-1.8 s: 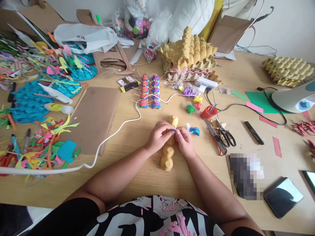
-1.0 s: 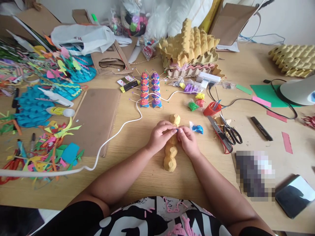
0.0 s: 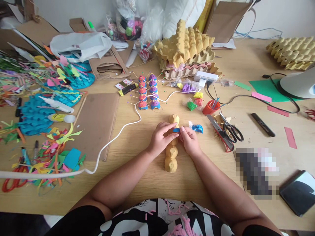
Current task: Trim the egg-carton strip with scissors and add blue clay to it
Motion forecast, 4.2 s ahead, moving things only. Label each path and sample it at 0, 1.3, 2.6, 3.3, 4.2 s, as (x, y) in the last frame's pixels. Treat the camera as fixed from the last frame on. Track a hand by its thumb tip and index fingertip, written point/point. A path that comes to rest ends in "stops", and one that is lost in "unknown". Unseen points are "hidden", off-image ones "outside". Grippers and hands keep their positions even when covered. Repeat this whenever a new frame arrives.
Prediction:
yellow egg-carton strip: (173, 144) (173, 144) (172, 144) (175, 133) (170, 133)
piece of blue clay: (177, 130) (177, 130) (168, 122) (176, 129) (162, 122)
left hand: (178, 133)/(178, 124) (175, 130)/(177, 126) (163, 120)/(164, 124) (172, 127)/(174, 128) (158, 118)/(161, 121)
right hand: (180, 127)/(183, 138) (181, 126)/(179, 136) (169, 137)/(170, 134) (176, 131)/(175, 125) (174, 131)/(176, 127)

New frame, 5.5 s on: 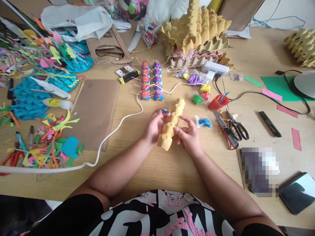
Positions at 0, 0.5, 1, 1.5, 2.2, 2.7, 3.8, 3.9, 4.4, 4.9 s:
yellow egg-carton strip: (171, 124) (180, 116) (180, 116) (178, 116) (179, 116) stops
piece of blue clay: (166, 112) (178, 119) (177, 120) (178, 121) stops
left hand: (162, 109)/(163, 111) (175, 119)/(176, 117) (176, 121)/(177, 118) (177, 122)/(178, 118) (177, 122)/(174, 111) (175, 117)/(175, 112) (177, 119)/(178, 119) stops
right hand: (173, 127)/(178, 119) (185, 119)/(187, 117) (185, 120)/(185, 118) (181, 123)/(181, 117) (181, 122)/(180, 117) (183, 121)/(183, 117) (178, 124)/(179, 121) stops

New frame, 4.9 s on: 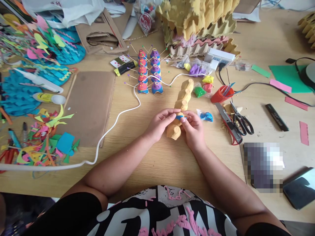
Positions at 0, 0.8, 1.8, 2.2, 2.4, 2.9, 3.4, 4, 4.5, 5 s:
left hand: (178, 114)/(179, 111) (180, 117)/(179, 111) (178, 115)/(177, 110) (179, 116)/(178, 110) (179, 116)/(178, 111) (177, 114)/(179, 111) (173, 113)/(173, 109) (176, 114)/(176, 109) (177, 118)/(177, 109) (179, 120)/(181, 109)
right hand: (181, 117)/(181, 114) (185, 116)/(182, 114) (185, 115)/(183, 113) (185, 115)/(183, 113) (185, 115)/(183, 113) (185, 116)/(184, 114) (186, 116)/(179, 116) (187, 116)/(183, 118) (186, 118)/(181, 119) (185, 119)/(181, 122)

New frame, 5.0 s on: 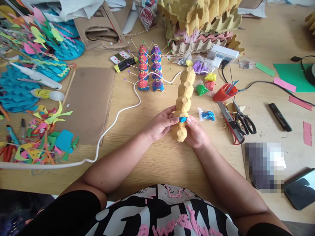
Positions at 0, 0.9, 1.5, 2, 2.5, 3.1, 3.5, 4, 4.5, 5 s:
piece of blue clay: (183, 119) (182, 118) (181, 120) (181, 117) (182, 117) (182, 117) (181, 115) (181, 116) (183, 117) (180, 114)
left hand: (180, 118)/(182, 107) (180, 116)/(182, 107) (178, 114)/(179, 107) (177, 112)/(181, 107) (178, 114)/(180, 106) (178, 114)/(181, 107) (177, 113)/(180, 106) (178, 113)/(180, 106) (179, 114)/(179, 106) (177, 112)/(177, 107)

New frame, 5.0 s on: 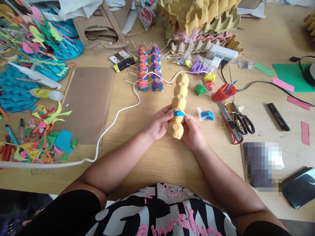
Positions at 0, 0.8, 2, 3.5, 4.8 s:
left hand: (176, 112)/(176, 107) (178, 112)/(179, 105) (177, 113)/(179, 106) (178, 113)/(181, 105) (182, 117)/(181, 104)
right hand: (185, 113)/(181, 119) (186, 112)/(183, 120) (188, 113)/(182, 118) (189, 115)/(189, 109) (180, 119)/(181, 111)

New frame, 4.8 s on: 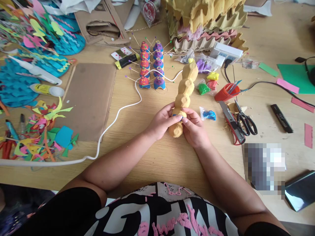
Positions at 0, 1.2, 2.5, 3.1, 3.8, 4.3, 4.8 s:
right hand: (183, 118)/(183, 110) (185, 117)/(186, 111) (182, 117)/(184, 109) (188, 113)/(184, 108) (185, 115)/(184, 108) stops

